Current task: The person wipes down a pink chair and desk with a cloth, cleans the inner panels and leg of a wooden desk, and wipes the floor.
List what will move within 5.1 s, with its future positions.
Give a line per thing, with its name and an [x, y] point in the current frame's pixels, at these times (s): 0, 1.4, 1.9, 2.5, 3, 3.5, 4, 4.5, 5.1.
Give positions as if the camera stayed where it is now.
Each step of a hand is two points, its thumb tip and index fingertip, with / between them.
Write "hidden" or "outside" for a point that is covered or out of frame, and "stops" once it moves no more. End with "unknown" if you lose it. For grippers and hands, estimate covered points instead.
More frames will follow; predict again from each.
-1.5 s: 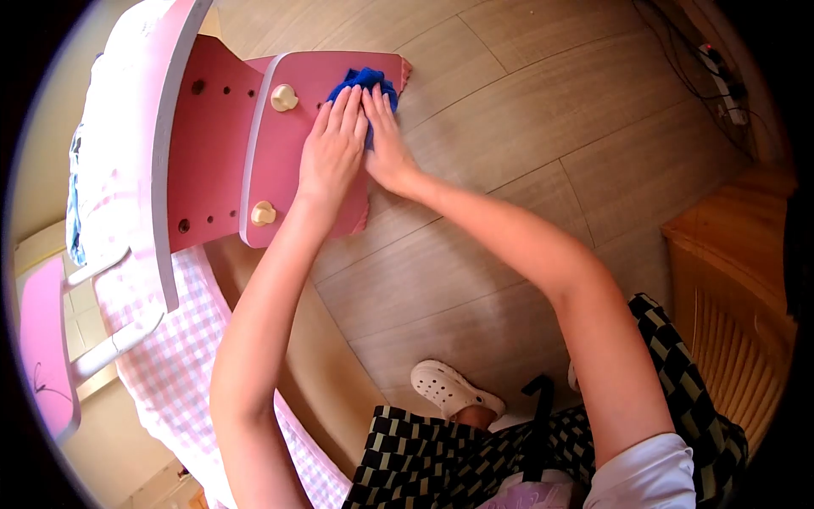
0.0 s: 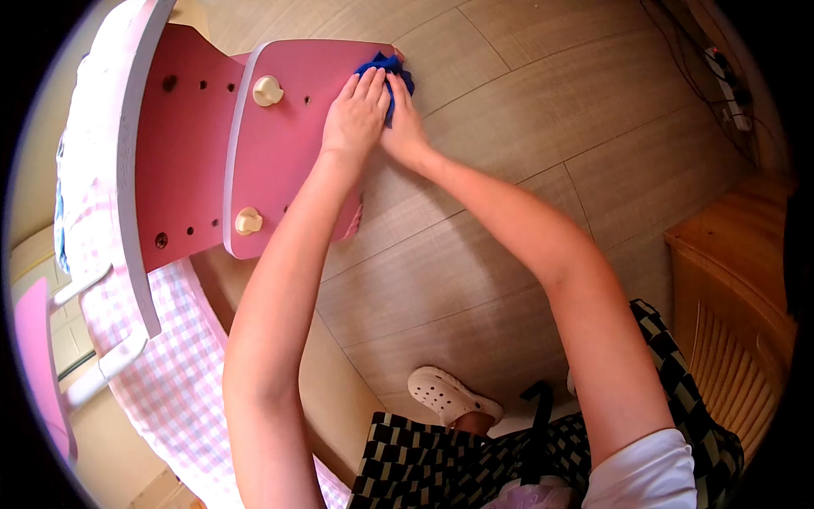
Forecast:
blue cleaning cloth: [385, 80] [356, 194] [356, 192] [371, 127] [377, 103] [363, 147] [351, 198] [347, 218] [323, 217]
left hand: [373, 111]/[384, 80] [346, 230]/[351, 195] [343, 233]/[349, 195] [358, 168]/[367, 131] [363, 138]/[372, 103] [349, 184]/[357, 148] [337, 235]/[344, 200] [331, 257]/[339, 226] [314, 260]/[315, 225]
right hand: [373, 119]/[391, 72] [359, 236]/[359, 184] [362, 234]/[357, 183] [377, 171]/[373, 119] unknown

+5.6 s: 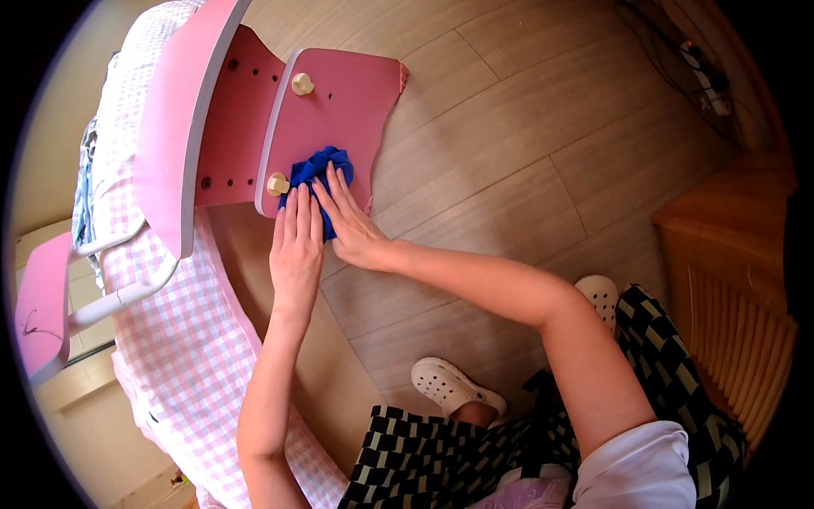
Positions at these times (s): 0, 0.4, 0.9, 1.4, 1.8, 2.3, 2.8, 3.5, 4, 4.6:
blue cleaning cloth: [319, 182] [341, 184] [360, 185] [370, 183] [365, 183] [332, 164] [227, 178] [165, 175] [195, 31] outside
pink chair: [226, 140] [226, 140] [226, 140] [226, 140] [226, 140] [226, 140] [226, 140] [191, 147] [192, 74] [190, 19]
left hand: [308, 229]/[310, 193] [331, 229]/[333, 193] [343, 222]/[352, 189] [359, 220]/[363, 185] unknown
right hand: [338, 228]/[316, 178] [356, 226]/[339, 180] [373, 222]/[359, 177] [385, 218]/[370, 174] [382, 216]/[365, 172] [361, 197]/[327, 152] [290, 164]/[207, 141] [174, 167]/[139, 171] [210, 33]/[179, 31] outside

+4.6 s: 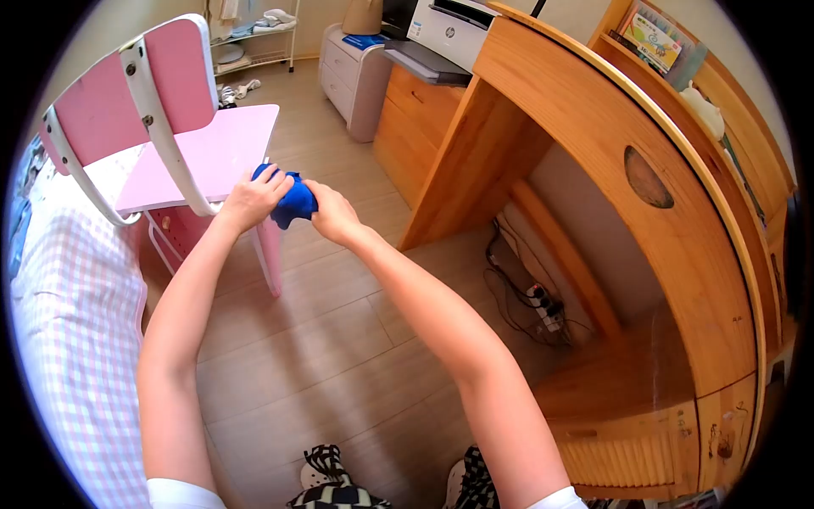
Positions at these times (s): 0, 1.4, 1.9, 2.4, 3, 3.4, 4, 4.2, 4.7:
blue cleaning cloth: [287, 196] [474, 138] [506, 117] [526, 120] [517, 130] [502, 140] [481, 147] [478, 149] [487, 157]
pink chair: [191, 172] [264, 163] stops
left hand: [277, 194]/[285, 180] [451, 150]/[478, 136] [489, 134]/[510, 117] [508, 138]/[533, 125] [496, 147]/[522, 134] [473, 156]/[502, 142] [454, 180]/[483, 151] [454, 170]/[481, 149] [467, 171]/[497, 158]
right hand: [317, 210]/[305, 183] [446, 166]/[484, 138] [488, 134]/[517, 113] [513, 133]/[535, 118] [501, 145]/[526, 131] [478, 157]/[507, 142] [455, 168]/[477, 147] [466, 168]/[480, 147] [475, 166]/[494, 158]

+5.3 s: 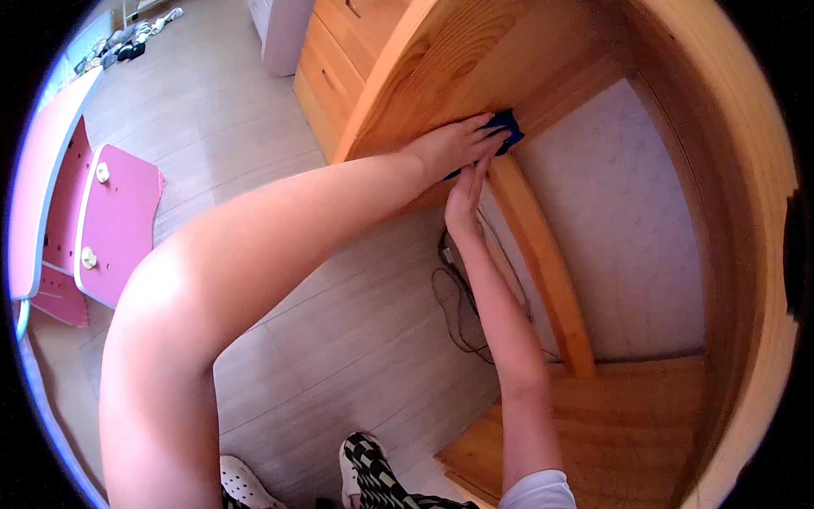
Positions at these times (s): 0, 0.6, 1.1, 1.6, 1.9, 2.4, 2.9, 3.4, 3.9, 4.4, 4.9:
blue cleaning cloth: [493, 136] [485, 140] [437, 161] [390, 183] [366, 194] [373, 193] [394, 195] [404, 199] [396, 206] [373, 219] [344, 229]
left hand: [455, 159]/[502, 149] [448, 165]/[488, 152] [398, 186]/[440, 174] [347, 210]/[393, 197] [327, 221]/[378, 208] [339, 225]/[382, 206] [361, 222]/[399, 206] [376, 224]/[409, 211] [372, 229]/[396, 215] [347, 243]/[375, 231] [323, 252]/[351, 240]
right hand: [468, 152]/[498, 135] [465, 155]/[485, 142] [411, 177]/[445, 162] [359, 200]/[395, 185] [342, 214]/[378, 194] [351, 214]/[383, 196] unknown

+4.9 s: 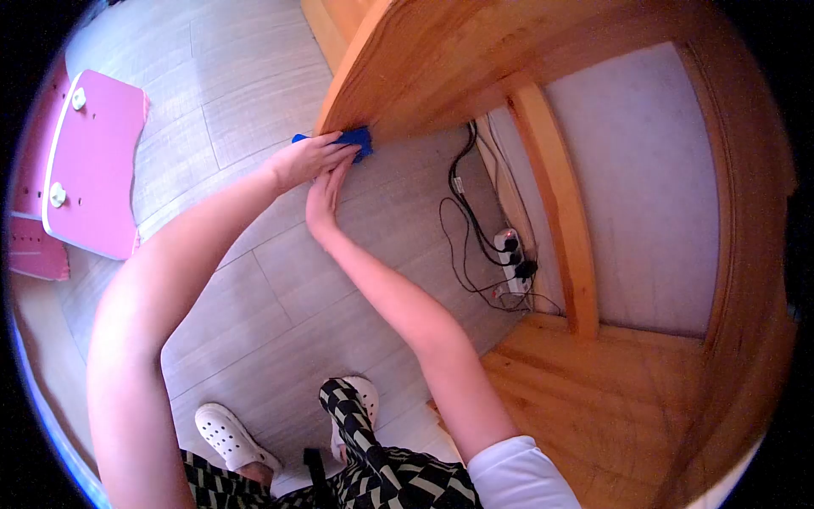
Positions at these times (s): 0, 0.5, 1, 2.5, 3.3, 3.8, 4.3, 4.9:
blue cleaning cloth: [345, 144] [321, 149] [303, 185] [399, 301] [432, 329] [460, 328] [471, 297] [419, 263]
left hand: [318, 170]/[351, 157] [295, 177]/[332, 160] [290, 203]/[308, 176] [383, 293]/[399, 268] [418, 346]/[436, 327] [449, 343]/[465, 325] unknown
right hand: [324, 160]/[354, 149] [304, 168]/[334, 152] [315, 202]/[329, 174] [426, 329]/[442, 318] [453, 322]/[469, 327] [481, 319]/[496, 322] [490, 289]/[505, 290] [436, 255]/[460, 254]

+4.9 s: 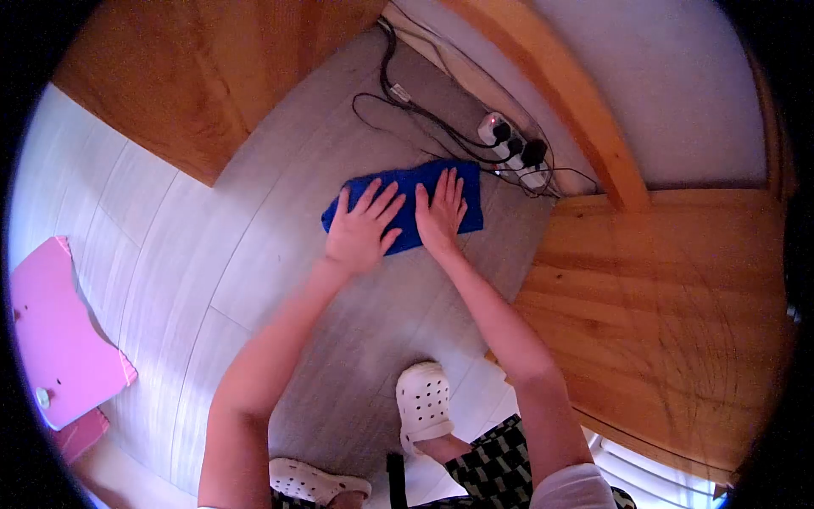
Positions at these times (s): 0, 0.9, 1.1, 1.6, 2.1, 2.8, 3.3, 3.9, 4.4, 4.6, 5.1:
blue cleaning cloth: [404, 206] [396, 119] [398, 99] [404, 80] [368, 113] [319, 129] [330, 84] [340, 78] [314, 133] [304, 159] [284, 227]
left hand: [397, 233]/[401, 197] [390, 129]/[389, 101] [390, 107]/[386, 83] [396, 85]/[398, 59] [361, 128]/[356, 96] [322, 157]/[300, 124] [334, 100]/[315, 73] [347, 97]/[331, 70] [327, 161]/[306, 132] [319, 190]/[296, 161] [308, 265]/[281, 236]
right hand: [420, 186]/[448, 170] [409, 103]/[440, 91] [410, 90]/[437, 77] [412, 82]/[431, 71] [378, 116]/[389, 102] [326, 106]/[334, 76] [339, 56]/[362, 34] [342, 53]/[351, 36] [307, 107]/[309, 79] [293, 133]/[291, 103] [276, 204]/[264, 170]

